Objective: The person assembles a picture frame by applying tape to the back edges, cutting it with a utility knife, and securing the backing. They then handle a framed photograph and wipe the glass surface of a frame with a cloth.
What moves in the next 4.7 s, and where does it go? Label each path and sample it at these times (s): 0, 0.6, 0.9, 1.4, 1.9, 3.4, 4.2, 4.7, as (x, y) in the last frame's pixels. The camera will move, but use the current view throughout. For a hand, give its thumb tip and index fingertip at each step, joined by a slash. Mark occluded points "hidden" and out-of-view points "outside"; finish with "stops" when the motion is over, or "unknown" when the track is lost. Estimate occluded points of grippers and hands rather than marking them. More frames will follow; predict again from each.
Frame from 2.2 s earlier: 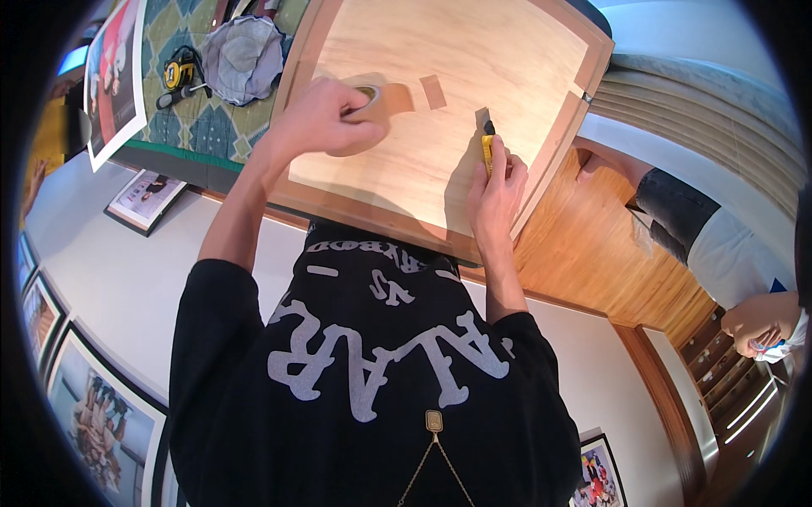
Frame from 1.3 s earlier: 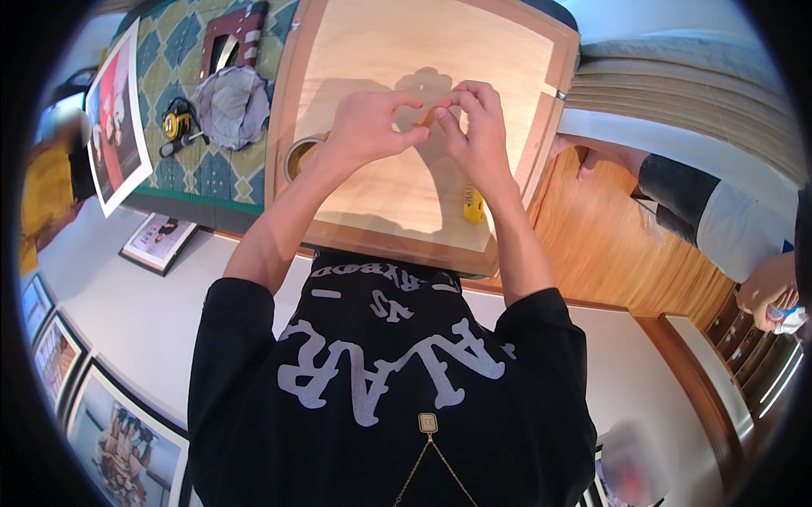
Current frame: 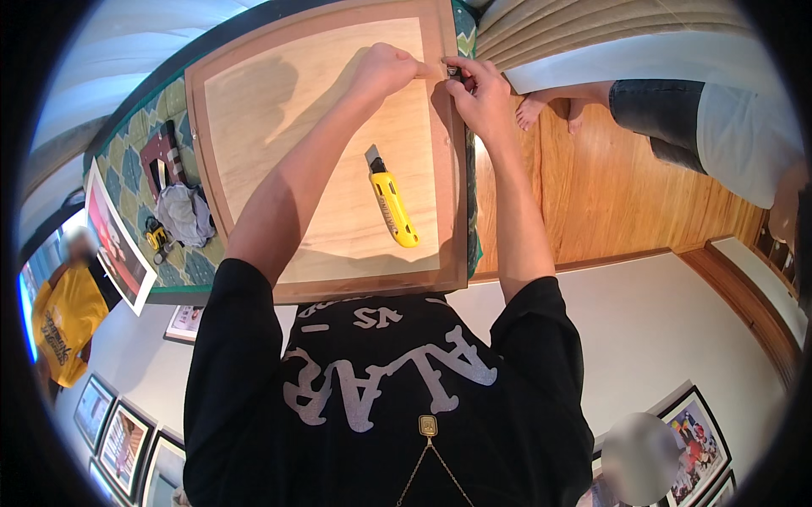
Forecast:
left hand: (424, 72)/(416, 75) (427, 70)/(421, 72) (430, 73)/(419, 75) (434, 76)/(418, 74) (431, 76)/(418, 72) (444, 71)/(411, 52) (445, 69)/(443, 63) (447, 71)/(441, 60)
right hand: (453, 83)/(449, 60) (450, 81)/(450, 59) (452, 76)/(444, 60) (451, 75)/(443, 59) (452, 76)/(444, 59) (453, 76)/(458, 61) (453, 77)/(466, 63) (455, 77)/(464, 66)

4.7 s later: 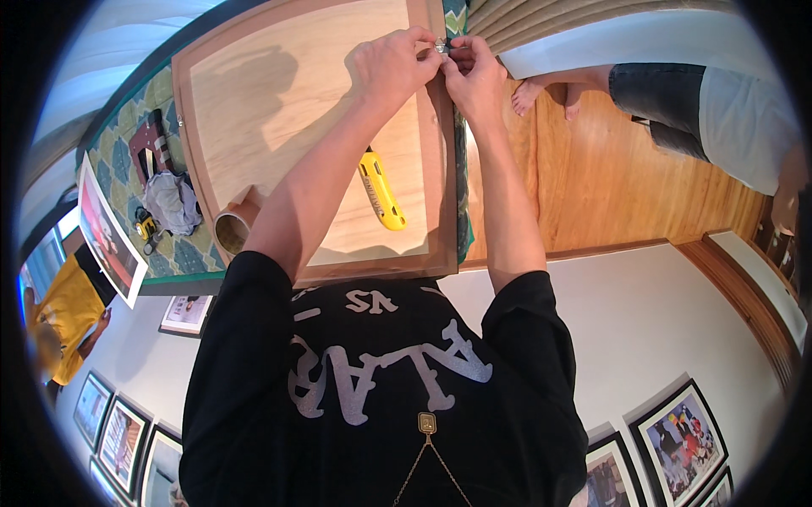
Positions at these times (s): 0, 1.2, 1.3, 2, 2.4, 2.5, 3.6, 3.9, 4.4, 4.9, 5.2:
yellow utility knife: (379, 184) (422, 86) (422, 87) (421, 85) (421, 85) (421, 86) (421, 126) (420, 123) (452, 106) (466, 127) (498, 50)
small piece of brown tape: (430, 51) (410, 52) (410, 52) (410, 52) (410, 52) (410, 52) (410, 52) (410, 52) (410, 52) (407, 47) hidden
left hand: (436, 50)/(430, 40) (404, 45)/(401, 35) (404, 46)/(401, 36) (404, 44)/(401, 35) (404, 43)/(399, 36) (400, 43)/(397, 39) (382, 23)/(374, 20) (383, 23)/(375, 21) (410, 51)/(409, 34) (403, 50)/(398, 37) (316, 8)/(324, 10)
right hand: (444, 56)/(454, 45) (419, 107)/(439, 76) (419, 109)/(438, 78) (418, 108)/(436, 76) (418, 108)/(437, 75) (419, 112)/(437, 77) (417, 124)/(432, 105) (415, 122)/(429, 103) (450, 106)/(470, 84) (450, 144)/(492, 99) (451, 61)/(471, 47)

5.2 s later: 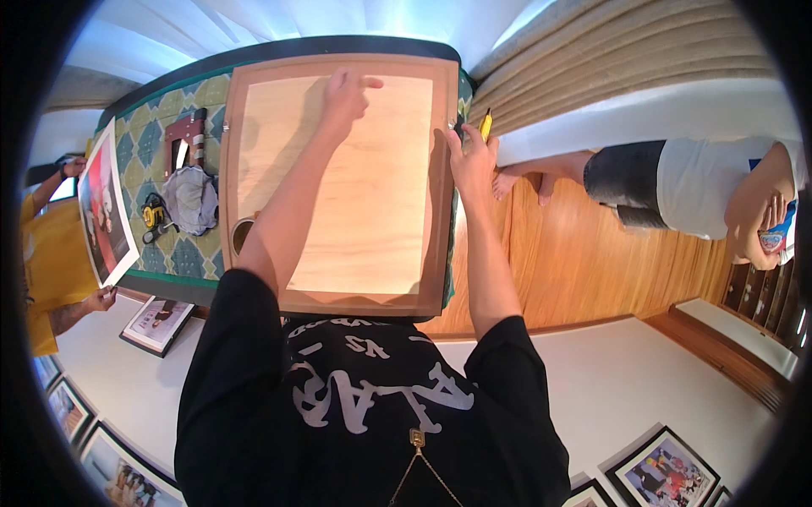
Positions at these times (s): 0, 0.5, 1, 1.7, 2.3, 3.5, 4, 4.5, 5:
brown tape roll: (245, 236) (245, 236) (245, 236) (245, 236) (184, 236) hidden hidden hidden hidden
yellow utility knife: (485, 129) (377, 106) (175, 151) (177, 168) (177, 168) hidden hidden hidden hidden
large black frame with couple photo: (340, 180) (340, 180) (340, 180) (340, 180) (340, 180) (123, 276) (117, 230) (109, 306) (164, 448)
left hand: (355, 74)/(360, 77) (179, 240)/(182, 229) (134, 249)/(157, 255) (163, 214)/(169, 205) (201, 241)/(191, 204) (36, 263)/(67, 214) (42, 294)/(41, 257) (125, 451)/(126, 430) (272, 505)/(270, 499)
right hand: (448, 136)/(464, 126) (364, 115)/(377, 79) (180, 162)/(177, 137) (152, 216)/(157, 208) (210, 230)/(197, 211) (133, 389)/(106, 333) (235, 180)/(244, 171) (174, 97)/(174, 99) (87, 316)/(92, 323)

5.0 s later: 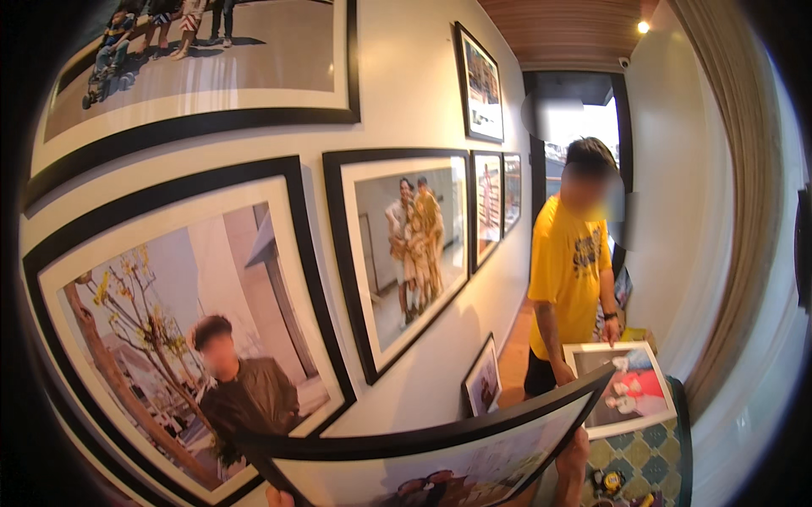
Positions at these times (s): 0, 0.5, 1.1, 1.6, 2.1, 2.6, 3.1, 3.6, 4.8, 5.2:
large black frame with couple photo: (438, 469) (371, 440) (421, 413) (432, 391) (425, 400) (440, 375) (489, 291) (514, 299) (485, 214) (479, 213)
left hand: (286, 482)/(287, 469) (332, 475)/(316, 458) (342, 471)/(324, 464) (341, 434)/(318, 428) (330, 446)/(302, 434) (348, 412)/(316, 404) (427, 302)/(410, 296) (492, 282)/(473, 278) (377, 201)/(365, 199) (375, 206)/(364, 203)
right hand: (583, 430)/(564, 414) (484, 356)/(465, 353) (496, 359)/(482, 356) (514, 340)/(506, 337) (510, 350)/(501, 346) (521, 338)/(514, 332) (537, 267)/(530, 265) (564, 277)/(559, 274) (530, 196)/(526, 194) (526, 197)/(521, 196)

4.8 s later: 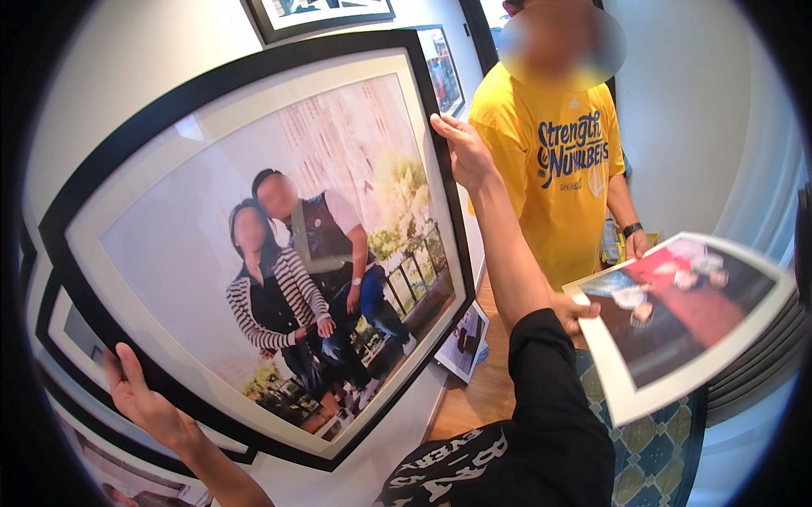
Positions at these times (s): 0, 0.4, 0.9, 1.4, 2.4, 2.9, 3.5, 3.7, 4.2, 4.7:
large black frame with couple photo: (285, 253) (281, 252) (322, 260) (360, 289) (450, 161) (473, 131) stops
left hand: (119, 345)/(120, 332) (121, 354)/(121, 341) (118, 370)/(99, 333) (148, 385)/(93, 318) unknown
right hand: (432, 118)/(426, 115) (427, 122)/(419, 120) (409, 117)/(400, 115) (411, 115)/(408, 113) (367, 76)/(394, 78) (426, 427)/(427, 413) (423, 462)/(425, 428) (448, 460)/(460, 438) (517, 495)/(523, 491) outside

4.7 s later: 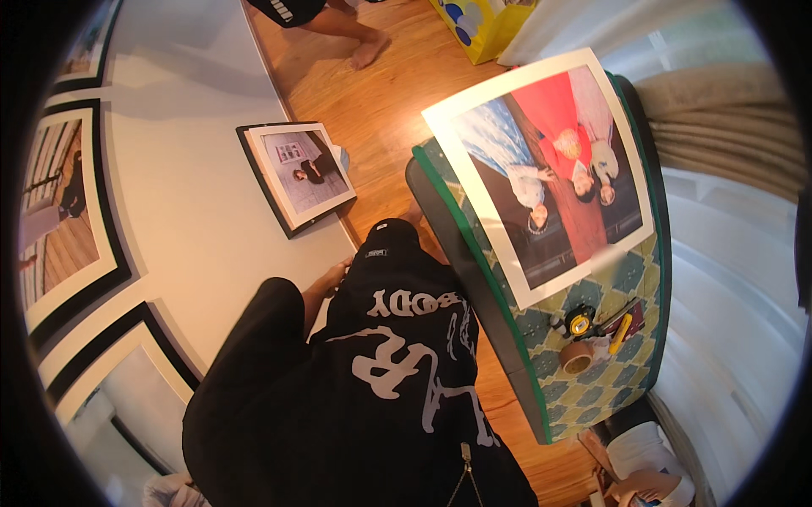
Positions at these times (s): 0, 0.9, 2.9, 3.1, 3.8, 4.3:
left hand: (352, 259)/(354, 268) (301, 201)/(280, 205) (319, 180)/(315, 179) (336, 194)/(330, 190) (337, 186)/(327, 183) (292, 198)/(268, 201)
right hand: (475, 377)/(473, 374) (504, 331)/(504, 333) (402, 283)/(402, 281) (423, 281)/(423, 278) (457, 287)/(457, 284) (432, 251)/(438, 243)

